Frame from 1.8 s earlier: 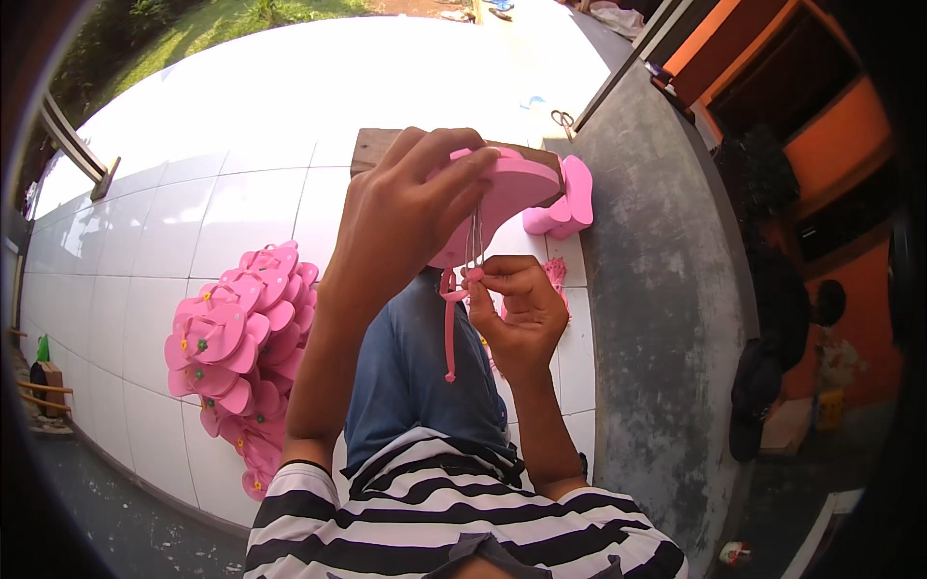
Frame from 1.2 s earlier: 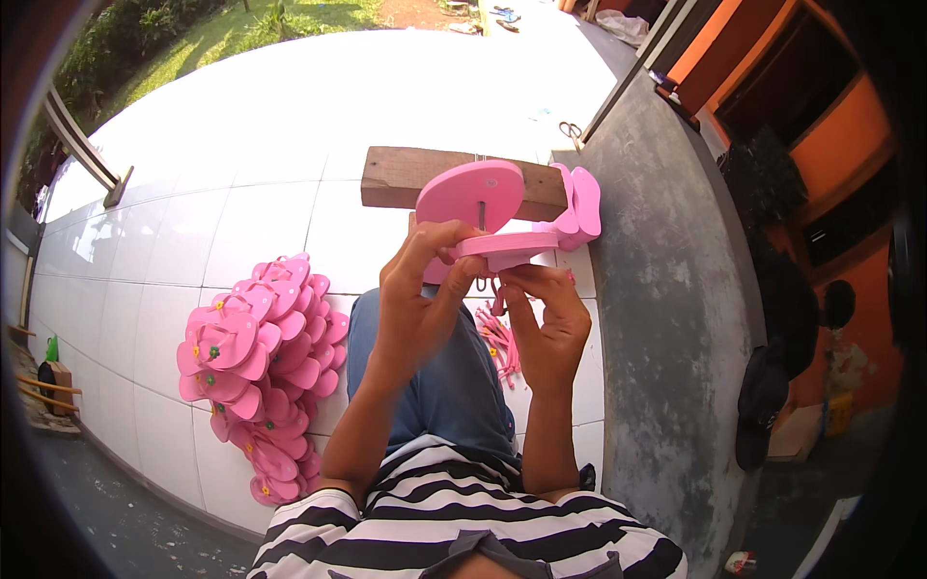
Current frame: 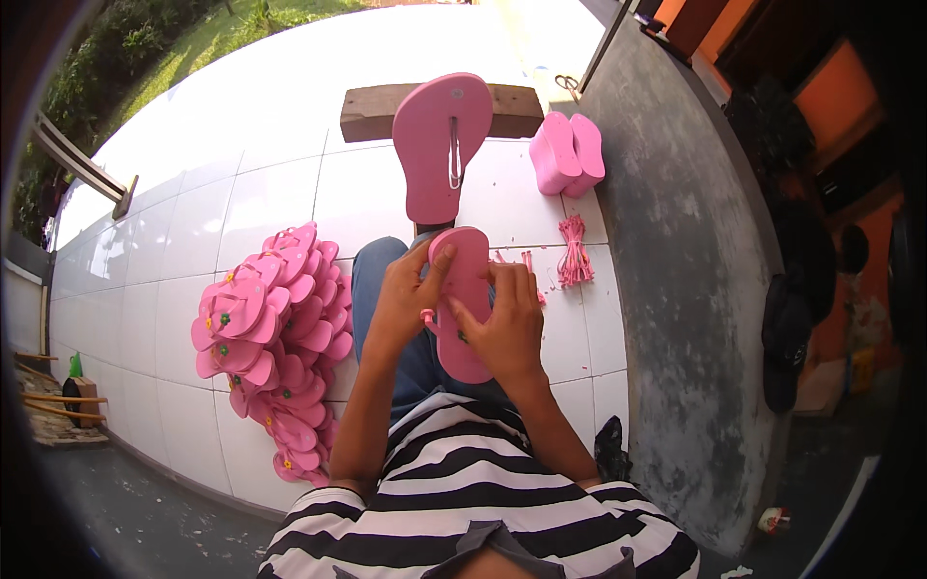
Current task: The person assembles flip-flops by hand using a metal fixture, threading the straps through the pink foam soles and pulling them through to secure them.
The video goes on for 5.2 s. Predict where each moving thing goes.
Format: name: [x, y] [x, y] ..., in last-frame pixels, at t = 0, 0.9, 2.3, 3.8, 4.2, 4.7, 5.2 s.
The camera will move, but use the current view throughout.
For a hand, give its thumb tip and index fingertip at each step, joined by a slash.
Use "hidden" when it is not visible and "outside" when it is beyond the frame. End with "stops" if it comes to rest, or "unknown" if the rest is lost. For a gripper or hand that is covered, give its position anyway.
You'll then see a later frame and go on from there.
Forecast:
pink flip-flop with green flower: [462, 304] [449, 262] [437, 204] [434, 150] [432, 155] stops
left hand: [456, 252]/[454, 244] [470, 265]/[433, 232] [459, 172]/[420, 139] [440, 147]/[378, 106] [426, 224]/[421, 203] [448, 299]/[456, 291] [467, 299]/[476, 287]
right hand: [457, 298]/[483, 281] [471, 254]/[474, 218] [464, 217]/[478, 208] [468, 174]/[486, 168] [470, 158]/[476, 137] [450, 307]/[455, 296] [483, 306]/[475, 314]

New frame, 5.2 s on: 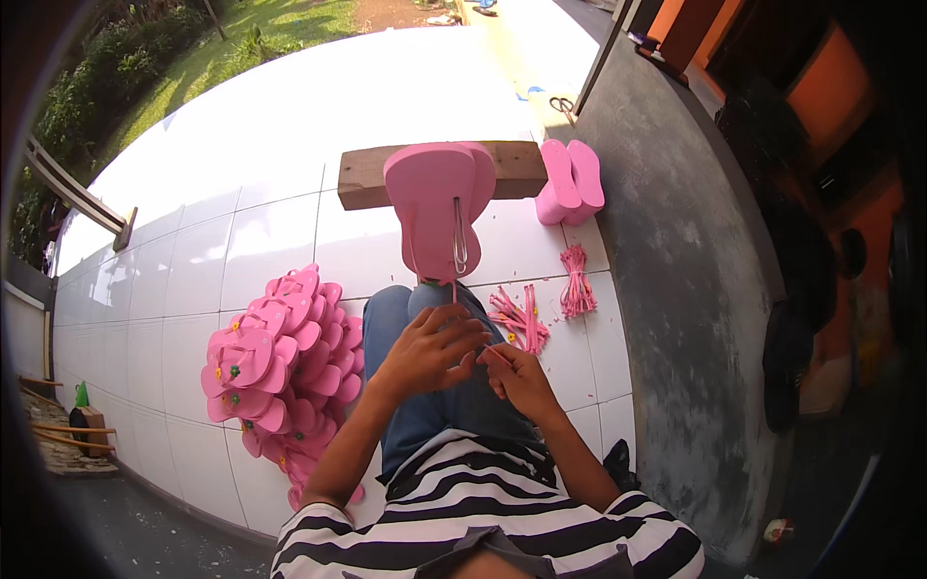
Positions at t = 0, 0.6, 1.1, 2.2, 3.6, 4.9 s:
pink flip-flop with green flower: [432, 211] [432, 211] [433, 218] [442, 234] [473, 349] [584, 377]
left hand: [471, 350]/[479, 339] [474, 313]/[478, 305] [424, 196]/[400, 168] [426, 208]/[422, 190] [416, 306]/[416, 298] [428, 327]/[432, 318]
right hand: [488, 355]/[479, 361] [515, 259]/[492, 265] [476, 261]/[462, 286] [475, 237]/[470, 196] [521, 373]/[517, 361] [500, 326]/[495, 315]

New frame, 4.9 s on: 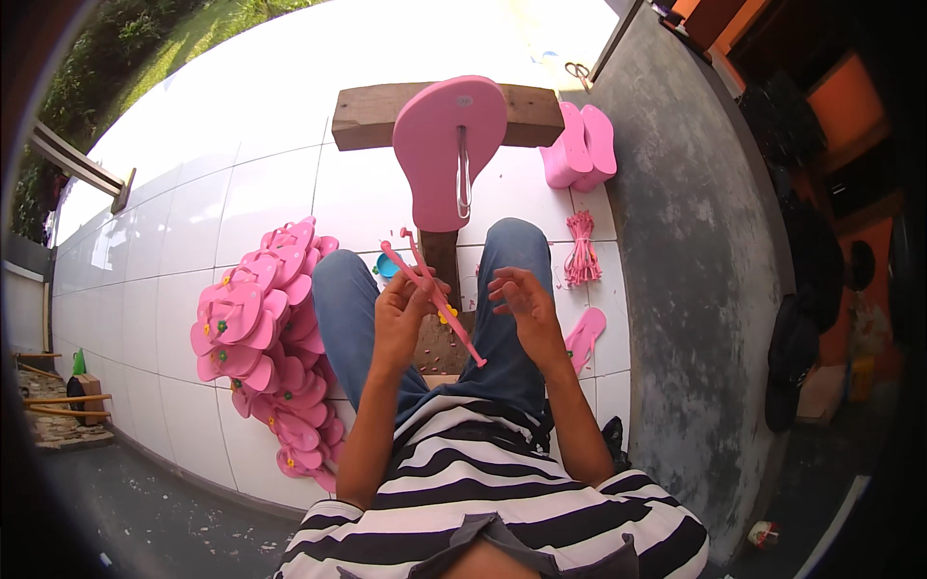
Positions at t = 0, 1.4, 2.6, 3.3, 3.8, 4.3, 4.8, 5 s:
pink foam flip-flop sole: [446, 151] [446, 151] [449, 152] [452, 178] [463, 217] [461, 233] [500, 364] [455, 348]
pink strap with yellow flower: [433, 297] [515, 240] [474, 214] [451, 224] [463, 283] [471, 335] [478, 382] [481, 399]
left hand: [427, 283]/[432, 273] [375, 116]/[373, 106] [460, 111]/[452, 89] [452, 162]/[448, 141] [463, 192]/[454, 173] [478, 218]/[478, 186] [507, 230]/[502, 207] [474, 315]/[472, 292]
right hand: [504, 286]/[499, 274] [482, 223]/[481, 208] [474, 226]/[480, 214] [494, 168]/[505, 127] [471, 203]/[473, 175] [467, 247]/[449, 147] [470, 259]/[466, 187] [460, 332]/[496, 269]

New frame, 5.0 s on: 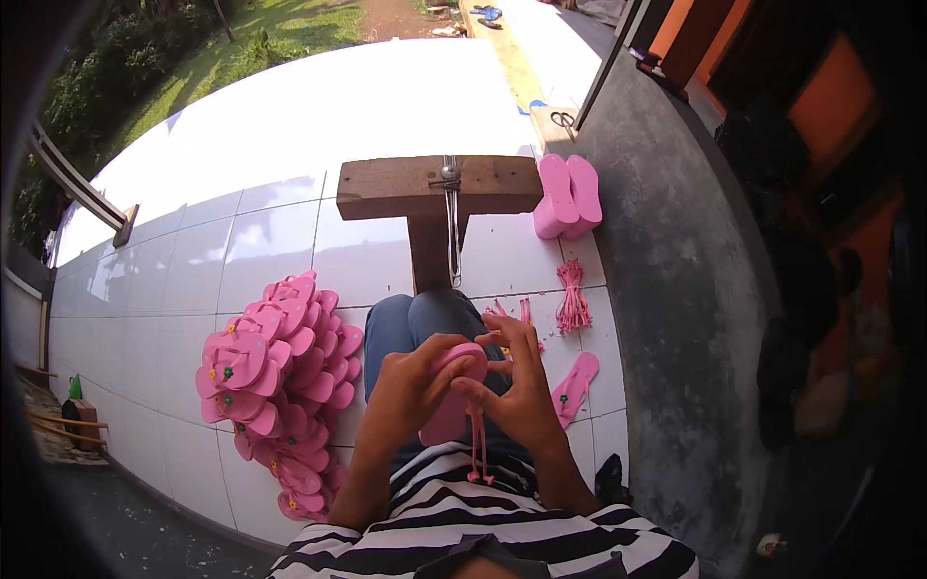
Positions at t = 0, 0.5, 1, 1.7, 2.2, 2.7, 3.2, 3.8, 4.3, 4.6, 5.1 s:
pink foam flip-flop sole: [452, 394] [406, 368] [485, 338] [476, 313] [498, 292] [476, 204] [471, 216] stops
pink strap with yellow flower: [477, 439] [441, 418] [450, 386] hidden hidden [451, 319] [445, 308] [444, 316] [453, 312] [476, 336] [475, 296]
left hand: [469, 364]/[466, 343] [408, 338]/[398, 319] [416, 377]/[420, 349] [449, 327]/[443, 307] [467, 302]/[459, 273] [453, 199]/[435, 176] [433, 323]/[429, 315] [424, 360]/[427, 346] [367, 336]/[367, 331] [459, 344]/[463, 338] [415, 233]/[416, 226]
right hand: [456, 379]/[487, 322] [423, 384]/[431, 392] [519, 339]/[488, 312] [468, 323]/[486, 298] [478, 308]/[514, 264] [471, 216]/[514, 176] [442, 339]/[454, 316] [451, 356]/[445, 350] [489, 351]/[483, 351] [484, 346]/[474, 317] [477, 285]/[489, 269]

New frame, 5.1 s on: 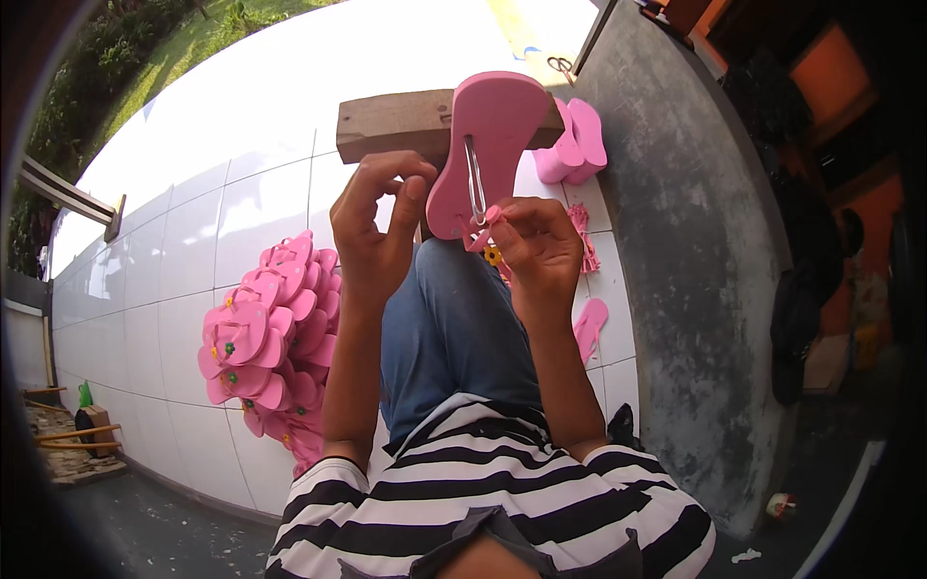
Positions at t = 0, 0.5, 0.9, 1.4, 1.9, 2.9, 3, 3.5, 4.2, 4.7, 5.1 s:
pink foam flip-flop sole: [484, 155] [475, 161] [484, 194] [496, 209] [503, 355] [466, 283] [465, 265] [457, 213] [435, 154] [437, 162] [437, 162]
pink strap with yellow flower: [490, 243] [476, 221] [514, 243] [485, 311] [495, 417] [524, 295] [527, 283] [442, 320] [427, 270] [435, 266] [445, 284]
left hand: [420, 177]/[421, 169] [468, 111]/[454, 108] [468, 197]/[466, 170] [495, 153]/[507, 146] [508, 309]/[509, 294] [489, 294]/[460, 269] [489, 280]/[458, 264] [501, 223]/[454, 178] [432, 160]/[391, 111] [413, 203]/[389, 158] [470, 339]/[476, 321]
right hand: [492, 231]/[505, 212] [471, 224]/[480, 218] [483, 244]/[492, 228] [479, 169]/[471, 140] [485, 326]/[523, 269] [483, 274]/[485, 245] [489, 262]/[492, 229] [485, 254]/[501, 239] [431, 226]/[465, 203] [422, 289]/[423, 293] [479, 350]/[486, 327]

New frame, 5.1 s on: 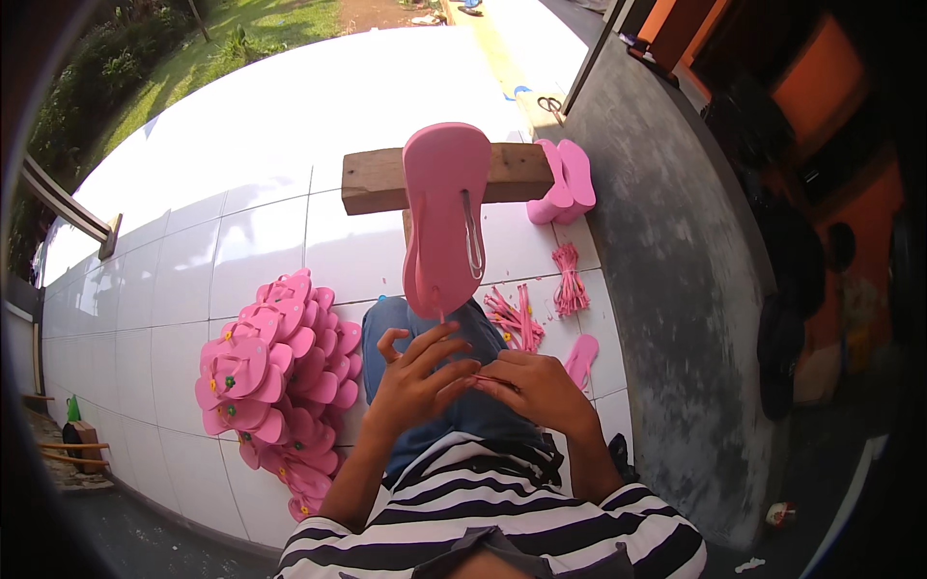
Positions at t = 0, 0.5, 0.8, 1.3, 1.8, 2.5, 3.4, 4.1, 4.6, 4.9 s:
pink flip-flop with green flower: [579, 363] [579, 363] [579, 363] [579, 363] [579, 363] [579, 363] [572, 371] [575, 348] [508, 354] [512, 330]
pink foam flip-flop sole: [443, 220] [443, 220] [443, 220] [442, 213] [450, 250] [445, 365] [460, 314] [481, 297] [488, 283] [487, 306]
pink strap with yellow flower: [446, 326] [500, 297] [479, 287] [463, 280] [474, 282] [461, 382] [470, 281] [483, 272] [493, 277] [506, 305]
left hand: [470, 377]/[476, 361] [484, 320]/[481, 306] [408, 219]/[388, 185] [457, 169]/[449, 159] [451, 217]/[446, 208] [434, 347]/[427, 331] [422, 356]/[424, 335] [474, 355]/[464, 323] [491, 363]/[476, 328] [492, 396]/[482, 359]
right hand: [479, 388]/[485, 366] [512, 288]/[492, 281] [507, 261]/[487, 301] [487, 249]/[470, 283] [489, 233]/[464, 208] [455, 373]/[471, 326] [554, 379]/[595, 371] [556, 380]/[581, 372] [507, 425]/[551, 368] [491, 396]/[537, 342]

